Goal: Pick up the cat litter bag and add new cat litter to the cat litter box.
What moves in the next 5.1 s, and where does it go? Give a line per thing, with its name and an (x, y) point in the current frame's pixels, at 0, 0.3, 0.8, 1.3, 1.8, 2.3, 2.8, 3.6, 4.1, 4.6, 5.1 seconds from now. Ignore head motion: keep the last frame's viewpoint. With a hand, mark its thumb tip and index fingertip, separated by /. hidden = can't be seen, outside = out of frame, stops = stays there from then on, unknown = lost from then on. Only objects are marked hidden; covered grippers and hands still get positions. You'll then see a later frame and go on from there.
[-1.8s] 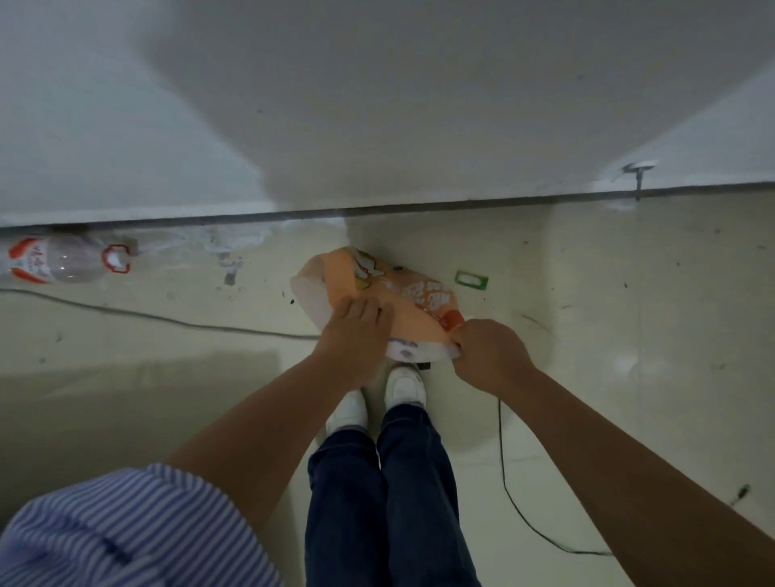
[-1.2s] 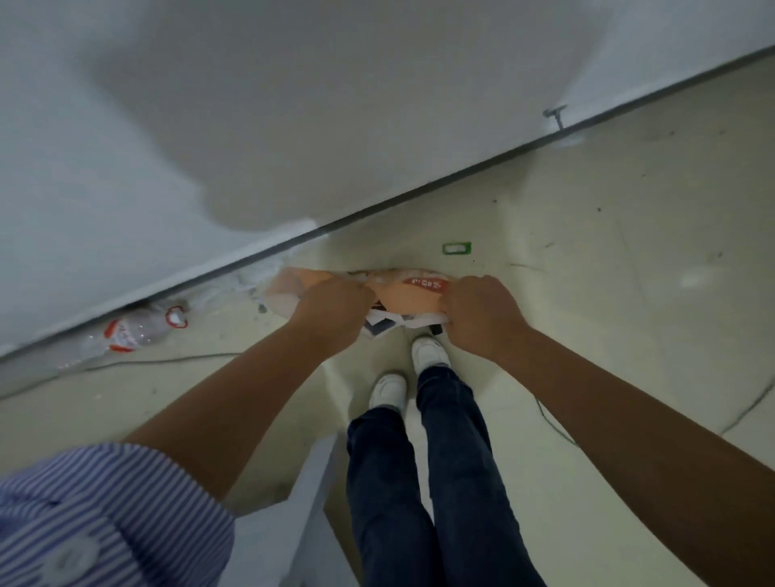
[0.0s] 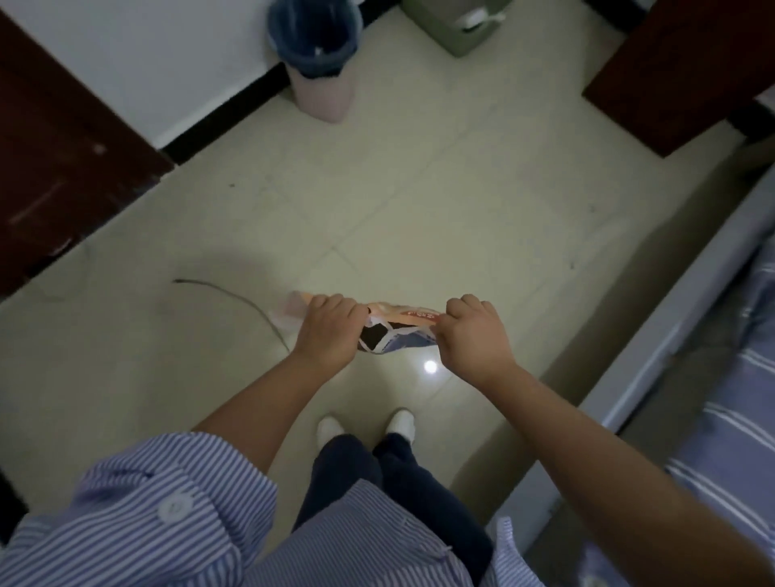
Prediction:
orange and blue cat litter bag: (385, 327) (484, 193) outside outside outside (524, 2) outside (492, 19) (484, 17) (480, 2) (468, 14)
left hand: (348, 336)/(348, 344) (428, 224)/(447, 194) outside outside outside outside outside outside outside (489, 2)/(489, 11) (484, 11)/(485, 24)
right hand: (451, 357)/(451, 348) (552, 223)/(553, 202) (572, 15)/outside outside outside/(547, 2) (543, 18)/(537, 30) (533, 20)/(541, 12) (513, 34)/(507, 41) (494, 62)/(495, 62) (494, 50)/(490, 57) (496, 69)/(494, 77)

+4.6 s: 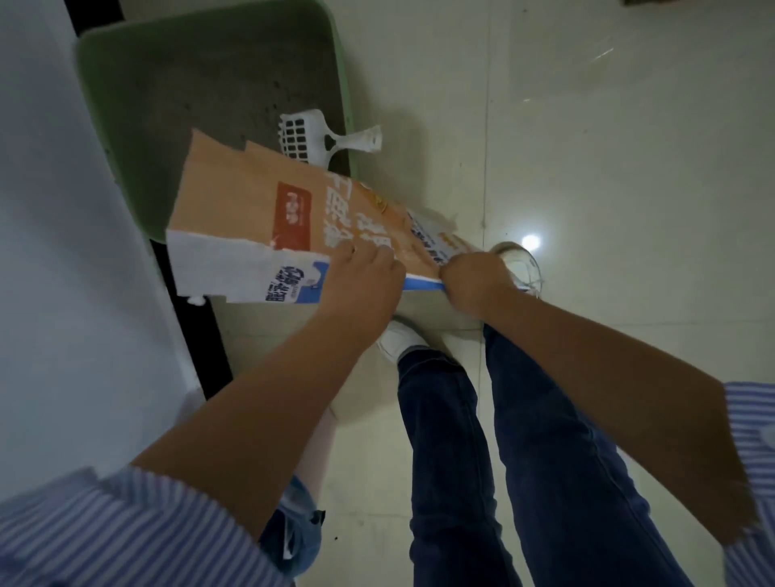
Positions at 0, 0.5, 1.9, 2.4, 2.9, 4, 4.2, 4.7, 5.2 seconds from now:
orange and blue cat litter bag: (339, 230) (345, 272) (170, 208) (88, 184) (45, 167) (105, 117) (114, 104) (215, 179) (197, 261)
left hand: (379, 271)/(386, 256) (393, 301)/(409, 288) (68, 218)/(99, 174) outside/(36, 165) outside/(33, 165) (42, 155)/(73, 134) (40, 152)/(89, 136) (152, 210)/(193, 193) (116, 271)/(153, 239)
right hand: (456, 273)/(458, 282) (493, 298)/(492, 291) (450, 299)/(451, 252) (343, 253)/(326, 175) (279, 273)/(292, 201) (297, 169)/(340, 170) (319, 171)/(376, 178) (444, 239)/(486, 239) (375, 319)/(393, 297)

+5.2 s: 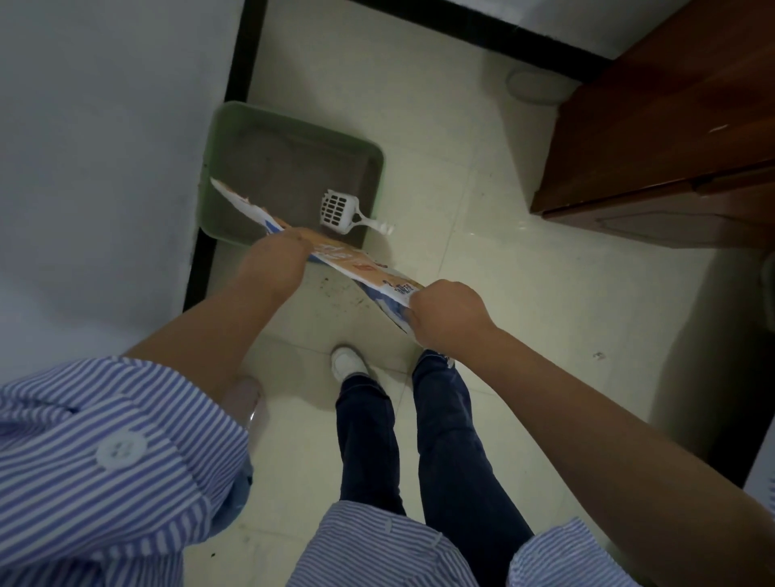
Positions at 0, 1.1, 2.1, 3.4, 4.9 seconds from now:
orange and blue cat litter bag: (339, 260) (362, 251) (340, 225) (326, 227) (342, 256)
left hand: (292, 251)/(301, 243) (318, 240)/(328, 231) (294, 220)/(304, 213) (283, 224)/(293, 216) (342, 275)/(333, 276)
right hand: (414, 299)/(414, 298) (417, 307)/(422, 318) (400, 286)/(409, 312) (381, 301)/(394, 328) (365, 279)/(368, 274)

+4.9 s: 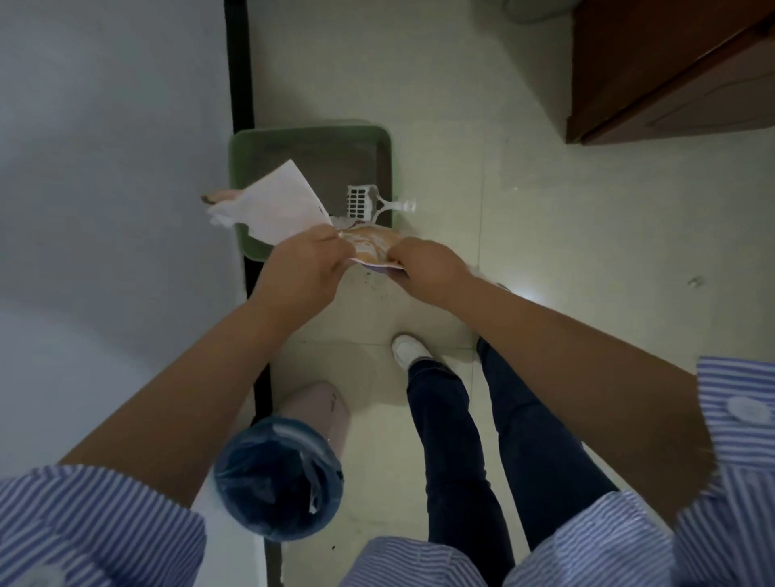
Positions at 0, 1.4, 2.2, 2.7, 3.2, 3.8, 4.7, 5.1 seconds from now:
orange and blue cat litter bag: (351, 240) (415, 227) (460, 269) (464, 392) outside outside outside outside
left hand: (350, 257)/(346, 261) (361, 216)/(366, 213) (420, 305)/(427, 306) (468, 464)/(458, 479) outside outside outside outside
right hand: (382, 258)/(388, 253) (499, 225)/(511, 242) (562, 287)/(579, 294) (503, 347)/(491, 330) outside outside outside outside

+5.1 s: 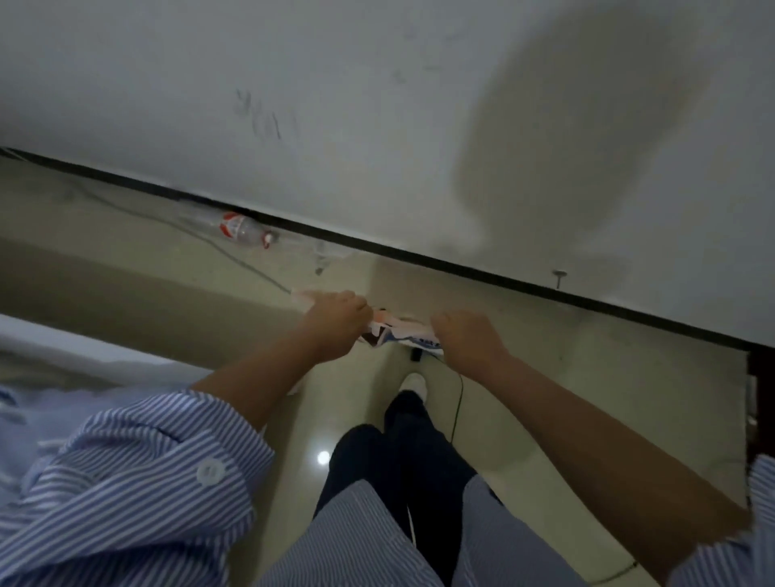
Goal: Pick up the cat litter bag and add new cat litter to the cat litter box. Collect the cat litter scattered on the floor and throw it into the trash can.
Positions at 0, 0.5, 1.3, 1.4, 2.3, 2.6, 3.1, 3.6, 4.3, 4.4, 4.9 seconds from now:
orange and blue cat litter bag: (390, 329) (395, 281) (436, 241) (436, 241) hidden hidden hidden hidden hidden hidden hidden
left hand: (356, 319)/(363, 314) (383, 258)/(387, 256) (417, 261)/(423, 250) (430, 265)/(437, 255) outside outside outside outside outside outside outside
right hand: (448, 367)/(446, 344) (425, 293)/(428, 286) (459, 280)/(462, 273) (466, 286)/(476, 274) outside outside outside unknown

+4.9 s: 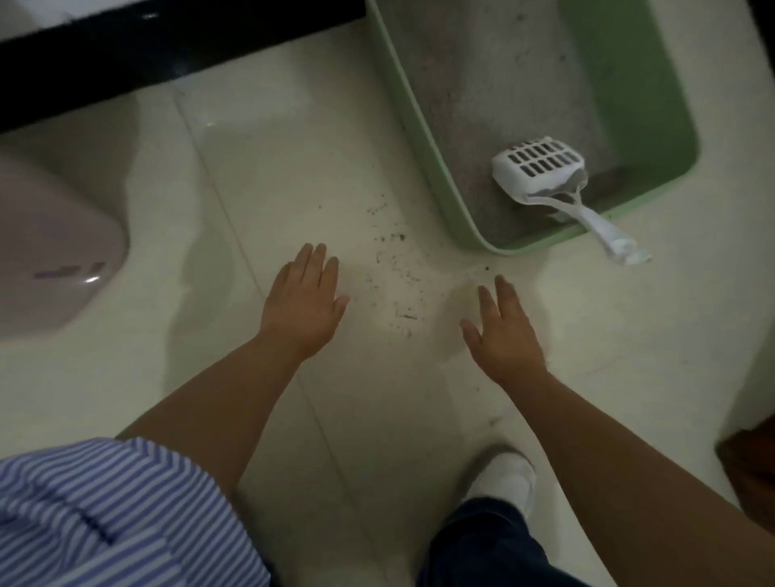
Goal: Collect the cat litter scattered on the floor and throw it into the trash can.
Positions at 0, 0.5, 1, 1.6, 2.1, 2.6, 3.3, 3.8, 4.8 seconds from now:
loose cat litter granules: (394, 266) (394, 266) (394, 266) (394, 266) (394, 266) (385, 285) (398, 277) stops
left hand: (344, 287)/(328, 246) (378, 245)/(367, 204) (316, 225)/(300, 201) (313, 127)/(297, 82) (339, 145)/(336, 113) (341, 254)/(338, 230) (276, 190)/(263, 167) stops
right hand: (460, 313)/(484, 282) (418, 286)/(444, 256) (384, 220)/(406, 178) (373, 208)/(390, 165) (376, 209)/(392, 185) (379, 228)/(381, 196) (309, 74)/(325, 38) (326, 111)/(337, 101) (289, 102)/(290, 60)

